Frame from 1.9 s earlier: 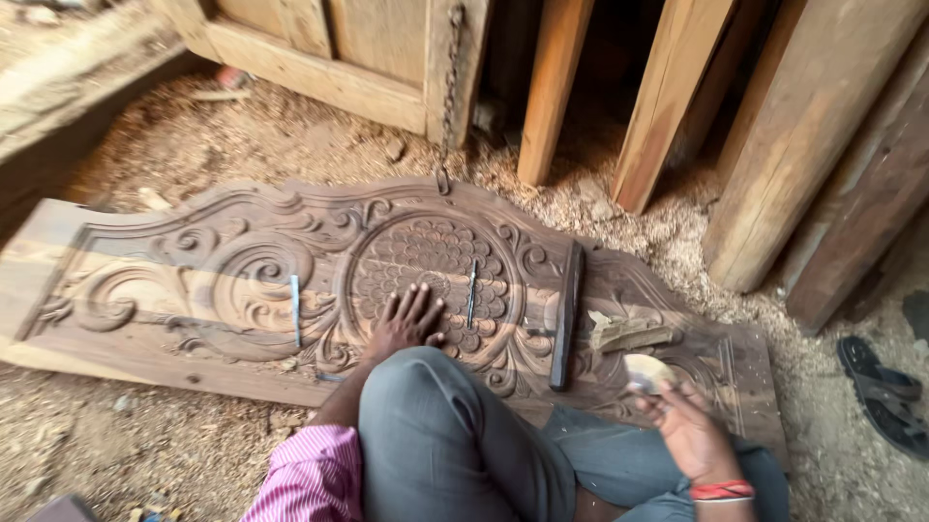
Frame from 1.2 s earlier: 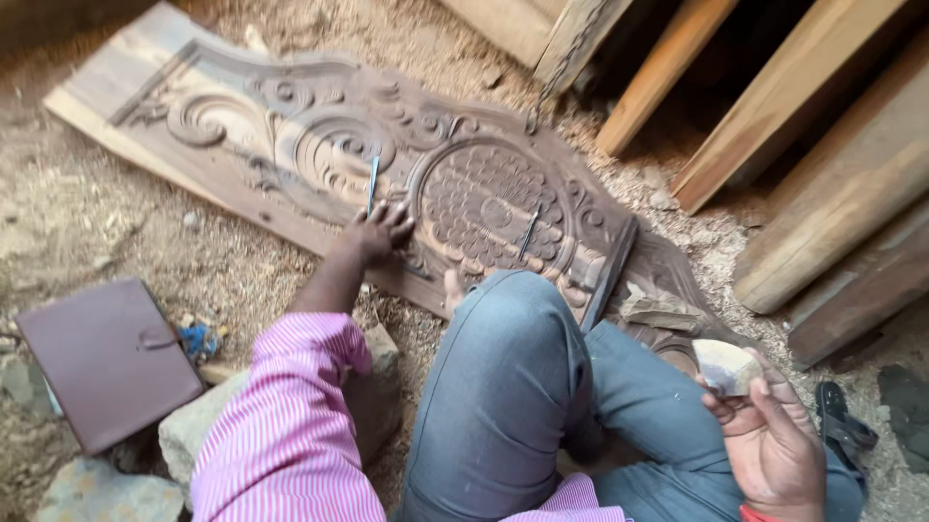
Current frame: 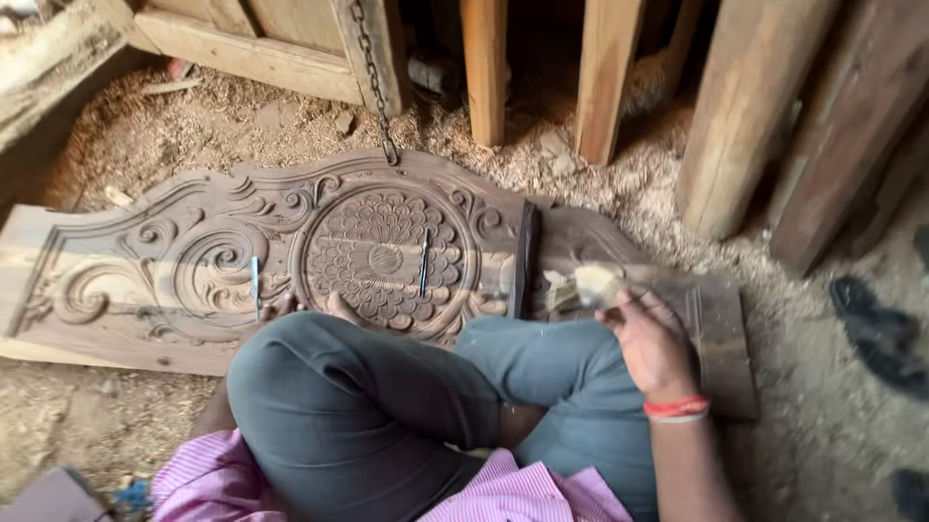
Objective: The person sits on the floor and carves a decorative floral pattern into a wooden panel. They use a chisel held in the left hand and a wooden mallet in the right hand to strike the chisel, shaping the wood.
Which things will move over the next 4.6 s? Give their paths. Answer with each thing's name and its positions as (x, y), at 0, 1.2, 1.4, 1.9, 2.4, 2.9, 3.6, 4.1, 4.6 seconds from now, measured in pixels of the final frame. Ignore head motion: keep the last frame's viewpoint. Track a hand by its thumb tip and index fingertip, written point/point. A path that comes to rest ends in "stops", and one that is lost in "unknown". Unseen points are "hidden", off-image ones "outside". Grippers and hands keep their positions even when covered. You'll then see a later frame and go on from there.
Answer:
dark wooden mallet bar: (524, 260) (519, 266) (516, 269) (534, 241) (547, 241) (518, 212) (522, 216) (518, 216) (510, 203)
thin metal chisel: (424, 261) (432, 251) (427, 246) (402, 241) (435, 218) (466, 197) stops
left hand: (314, 354)/(302, 333) (433, 274)/(419, 279) (426, 265)/(416, 262) (424, 246)/(405, 237) (478, 219)/(479, 215) (486, 206)/(483, 203) (489, 212)/(488, 202) (492, 213)/(492, 188) (491, 213)/(490, 187)
right hand: (626, 299)/(619, 288) (500, 271)/(541, 234) (501, 274)/(541, 232) (539, 224)/(540, 213) (538, 221)/(534, 230) (517, 208)/(511, 211) (517, 212)/(515, 215) (516, 211)/(513, 214) (514, 199)/(509, 205)

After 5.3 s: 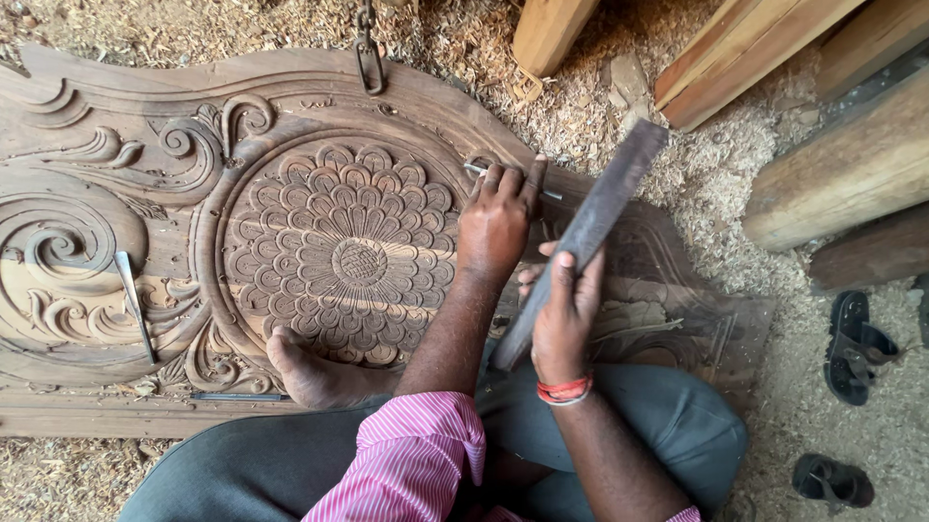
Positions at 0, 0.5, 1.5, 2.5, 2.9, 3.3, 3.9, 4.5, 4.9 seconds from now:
dark wooden mallet bar: (581, 244) (560, 246) (557, 267) (556, 261) (560, 259) (561, 259) (541, 250) (558, 259) (547, 264)
thin metal chisel: (512, 181) (507, 182) (508, 190) (503, 188) (500, 188) (500, 185) stops
left hand: (520, 191)/(536, 156) (523, 195)/(538, 158) (514, 211)/(535, 172) (503, 209)/(522, 180) (501, 207)/(524, 173) (501, 202)/(522, 168) (497, 195)/(517, 171) stops
right hand: (566, 254)/(566, 233) (555, 252)/(556, 230) (557, 259)/(542, 253) (554, 265)/(552, 248) (556, 263)/(555, 246) (556, 266)/(565, 251) (543, 251)/(534, 241) stops

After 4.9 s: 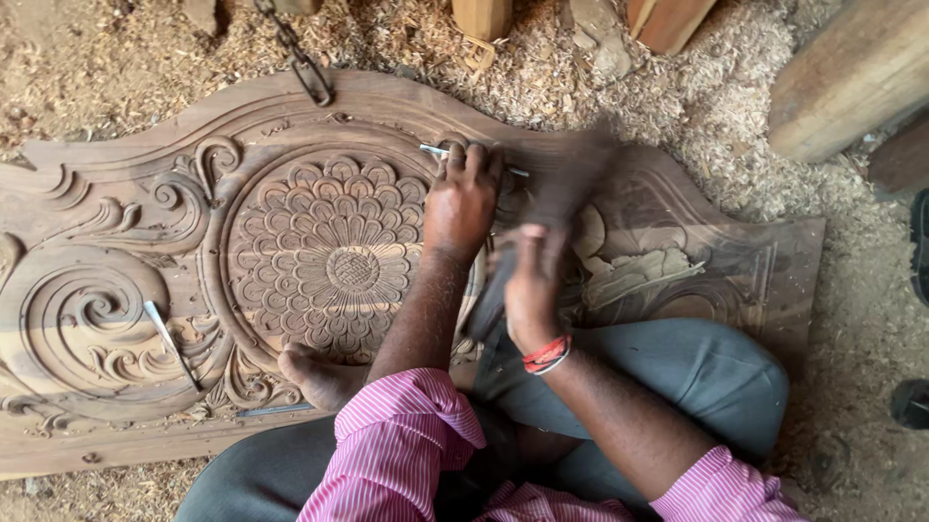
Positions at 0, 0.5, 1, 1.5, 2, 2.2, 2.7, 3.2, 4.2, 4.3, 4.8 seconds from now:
dark wooden mallet bar: (540, 235) (529, 214) (561, 213) (544, 219) (527, 206) (562, 207) (520, 208) (530, 202) (525, 235) (525, 242) (553, 253)
thin metal chisel: (475, 160) (471, 156) (474, 155) (470, 154) (465, 150) (467, 149) (462, 149) (458, 143) (314, 276) (323, 283) (426, 229)
left hand: (482, 171)/(490, 145) (478, 173)/(492, 139) (476, 172)/(489, 145) (475, 171)/(487, 140) (473, 163)/(484, 133) (461, 167)/(482, 132) (478, 162)/(481, 131) (464, 153)/(475, 123) (334, 280)/(299, 255) (335, 286)/(312, 265) (445, 244)/(462, 233)
right hand: (537, 223)/(530, 218) (529, 219)/(524, 206) (552, 221)/(545, 213) (530, 219)/(533, 210) (524, 215)/(521, 197) (547, 218)/(553, 201) (515, 218)/(513, 202) (527, 208)/(519, 196) (505, 251)/(515, 241) (506, 254)/(511, 251) (538, 263)/(537, 269)

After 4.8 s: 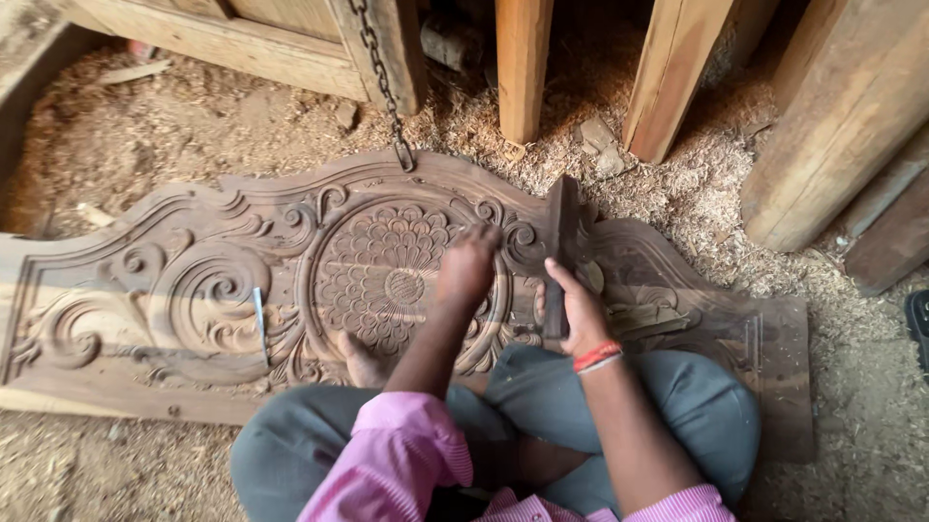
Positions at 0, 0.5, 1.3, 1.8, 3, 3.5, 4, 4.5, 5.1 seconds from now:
dark wooden mallet bar: (560, 257) (573, 192) (547, 207) (585, 208) (582, 212) (581, 216) (540, 203) (557, 208) (531, 199)
thin metal chisel: (472, 232) (500, 195) (499, 190) (499, 187) (501, 186) (499, 186) (493, 184) stops
left hand: (483, 245)/(497, 240) (515, 204)/(512, 193) (512, 199)/(509, 191) (511, 194)/(508, 187) (513, 195)/(510, 187) (511, 195)/(507, 187) (509, 193)/(506, 184) (506, 190)/(502, 184) (500, 189)/(499, 180)
right hand: (547, 260)/(548, 271) (547, 217)/(552, 212) (528, 235)/(545, 217) (555, 239)/(559, 238) (553, 244)/(558, 240) (552, 243)/(556, 243) (528, 230)/(542, 217) (539, 234)/(539, 231) (518, 220)/(538, 208)

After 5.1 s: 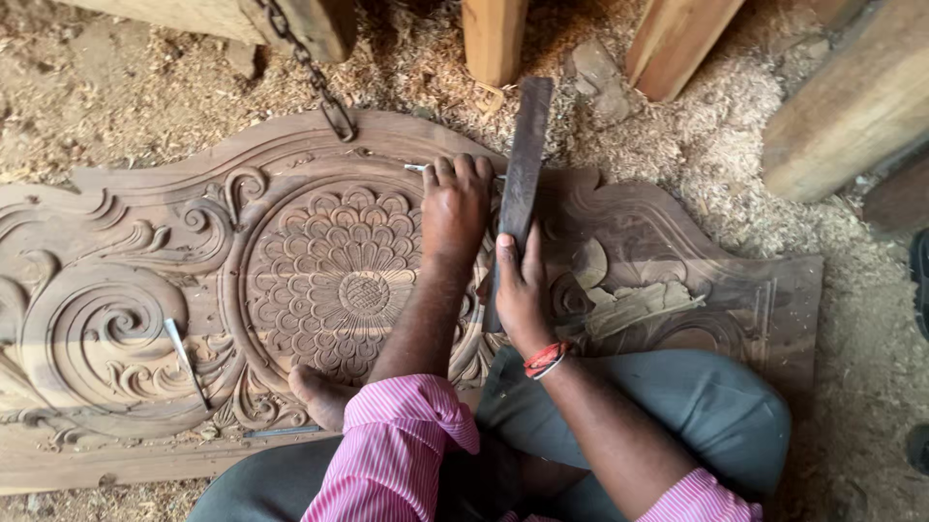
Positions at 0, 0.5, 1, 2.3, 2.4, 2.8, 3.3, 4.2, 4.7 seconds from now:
dark wooden mallet bar: (518, 203) (537, 197) (577, 192) (513, 202) (523, 199) (534, 198) (546, 222) (600, 275) (598, 300)
thin metal chisel: (456, 171) (462, 167) (462, 162) (448, 158) (450, 158) (451, 154) (392, 166) (249, 310) (188, 404)
left hand: (473, 179)/(471, 169) (477, 172)/(475, 165) (470, 171)/(468, 159) (464, 163)/(458, 151) (466, 160)/(461, 151) (468, 156)/(462, 149) (413, 166)/(408, 146) (243, 303)/(223, 298) (170, 415)/(181, 394)
right hand: (505, 235)/(527, 211) (521, 235)/(525, 218) (542, 241)/(554, 217) (505, 240)/(523, 214) (519, 231)/(532, 208) (524, 229)/(544, 205) (536, 250)/(549, 221) (560, 289)/(577, 271) (556, 312)/(561, 324)

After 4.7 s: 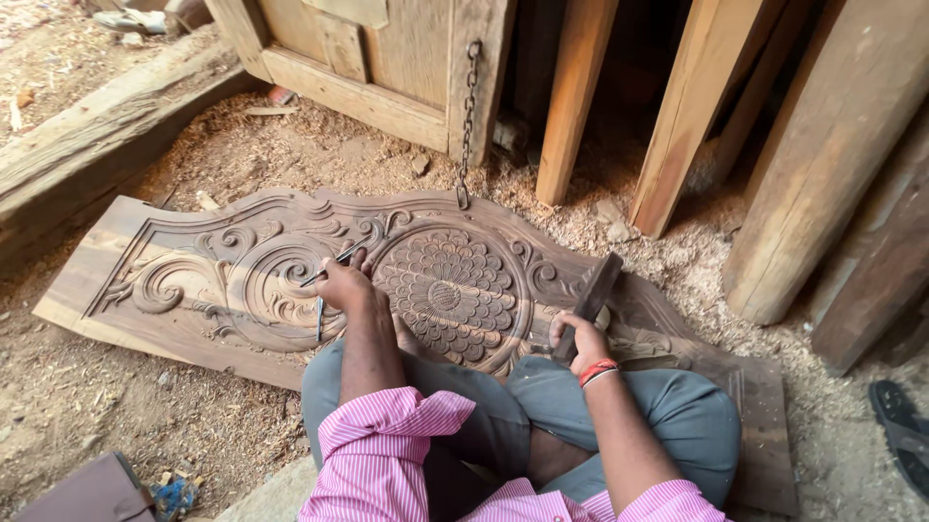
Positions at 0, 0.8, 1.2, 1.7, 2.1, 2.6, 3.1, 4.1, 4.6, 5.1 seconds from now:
dark wooden mallet bar: (586, 307) (571, 311) (528, 294) (487, 245) (359, 125) (242, 134) (285, 187) (322, 191) (296, 187) (330, 185)
thin metal chisel: (334, 262) (367, 264) (355, 252) (365, 235) (364, 226) (356, 225) hidden hidden hidden hidden
left hand: (327, 259)/(331, 258) (343, 268)/(351, 267) (358, 239)/(352, 244) (362, 229)/(355, 233) (362, 222)/(351, 224) (370, 213)/(351, 221) (376, 219)/(365, 233) (379, 209)/(364, 224) (374, 215)/(365, 228) (388, 203)/(367, 213)
right hand: (559, 310)/(559, 323) (546, 335)/(553, 333) (515, 321)/(525, 309) (476, 272)/(485, 265) (362, 168)/(372, 149) (296, 163)/(277, 118) (324, 169)/(309, 166) (352, 175)/(362, 168) (321, 168)/(318, 167) (363, 173)/(379, 167)

